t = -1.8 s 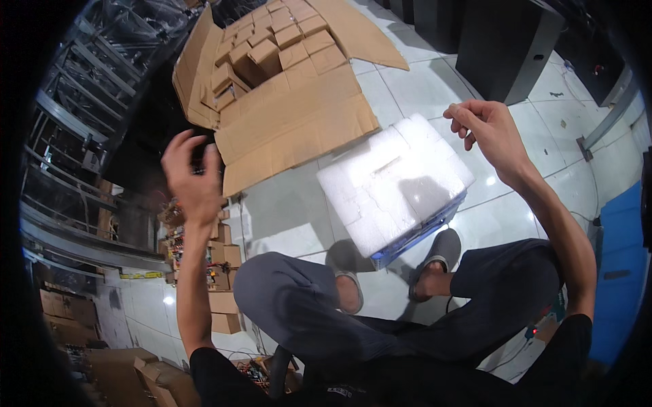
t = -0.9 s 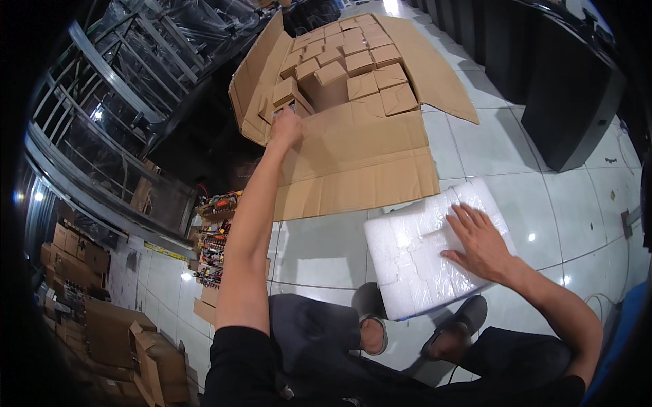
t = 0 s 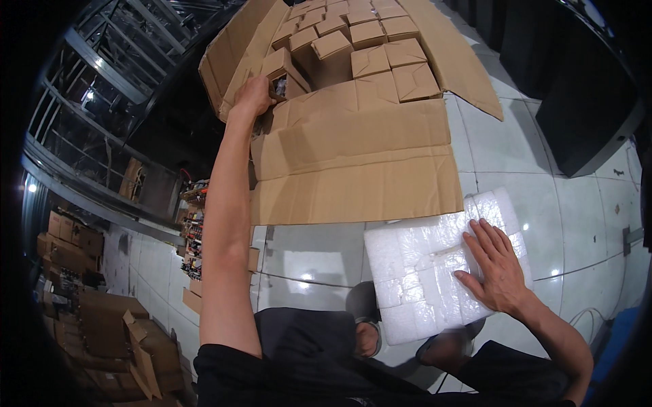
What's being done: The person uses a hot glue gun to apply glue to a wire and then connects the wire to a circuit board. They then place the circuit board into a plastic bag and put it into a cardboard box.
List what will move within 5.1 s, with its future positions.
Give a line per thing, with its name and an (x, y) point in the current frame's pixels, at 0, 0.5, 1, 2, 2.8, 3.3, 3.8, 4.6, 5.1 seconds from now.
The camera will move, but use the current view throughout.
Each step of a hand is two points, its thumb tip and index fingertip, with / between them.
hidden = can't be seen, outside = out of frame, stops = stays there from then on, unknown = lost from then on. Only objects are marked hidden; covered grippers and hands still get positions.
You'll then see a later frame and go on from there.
small long cardboard box: (284, 74) (275, 62) hidden (546, 395) (526, 399) (530, 382) (519, 384) (540, 365) (569, 331)
circuit board with wires: hidden hidden hidden (573, 243) (565, 320) (587, 298) (541, 305) (613, 325) hidden
clear plastic bag: hidden hidden hidden (559, 201) (560, 284) (564, 319) (530, 304) hidden hidden
left hand: (273, 99)/(268, 87) (239, 49)/(242, 40) outside (456, 347)/(500, 234) (440, 344)/(490, 286) (437, 336)/(486, 286) (428, 334)/(470, 286) (443, 334)/(499, 278) (463, 318)/(503, 216)

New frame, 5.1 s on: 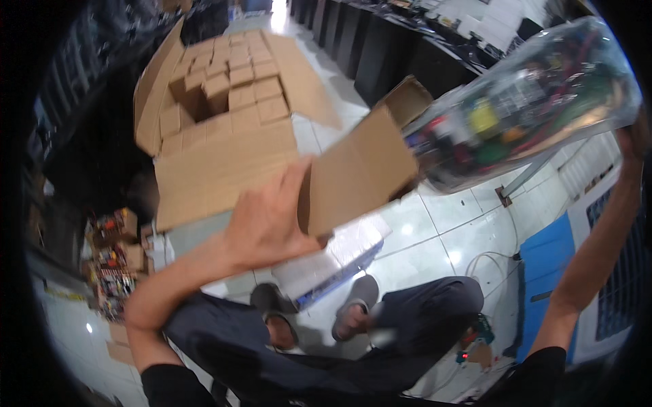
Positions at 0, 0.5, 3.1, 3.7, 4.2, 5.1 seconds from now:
small long cardboard box: (359, 171) (157, 207) (189, 327) stops
circuit board with wires: (491, 155) (526, 142) (369, 121) (340, 141) (353, 158) (357, 215)
clear plastic bag: (500, 148) (529, 134) (373, 113) (339, 130) (355, 139) (352, 224)
left hand: (326, 231)/(316, 153) (166, 214)/(139, 177) (288, 223)/(290, 227) (321, 217)/(307, 209) (310, 236)/(304, 230) (317, 190)/(325, 191)

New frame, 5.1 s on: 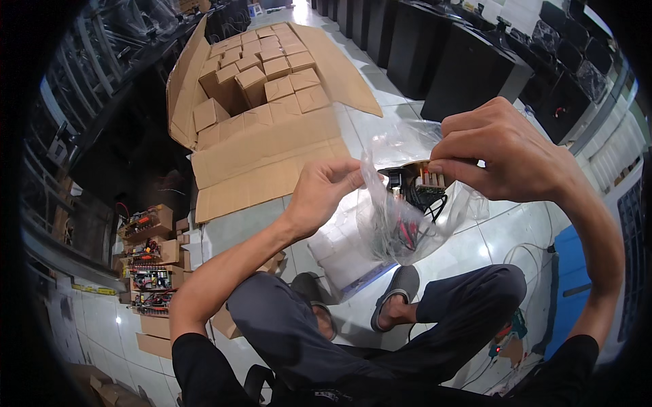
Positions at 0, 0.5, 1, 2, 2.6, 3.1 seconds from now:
circuit board with wires: (416, 198) (416, 207) (403, 206) (395, 187) (396, 174) (426, 173)
clear plastic bag: (407, 209) (404, 211) (394, 212) (409, 215) (402, 212) (413, 203)
left hand: (367, 175)/(374, 176) (389, 249)/(400, 191) (337, 218)/(351, 124) (376, 254)/(390, 245) (380, 255)/(390, 241) (373, 191)/(371, 178)
right hand: (443, 169)/(449, 164) (444, 171)/(450, 161) (423, 171)/(431, 169) (407, 142)/(410, 145) (412, 128)/(416, 130) (451, 130)/(443, 129)

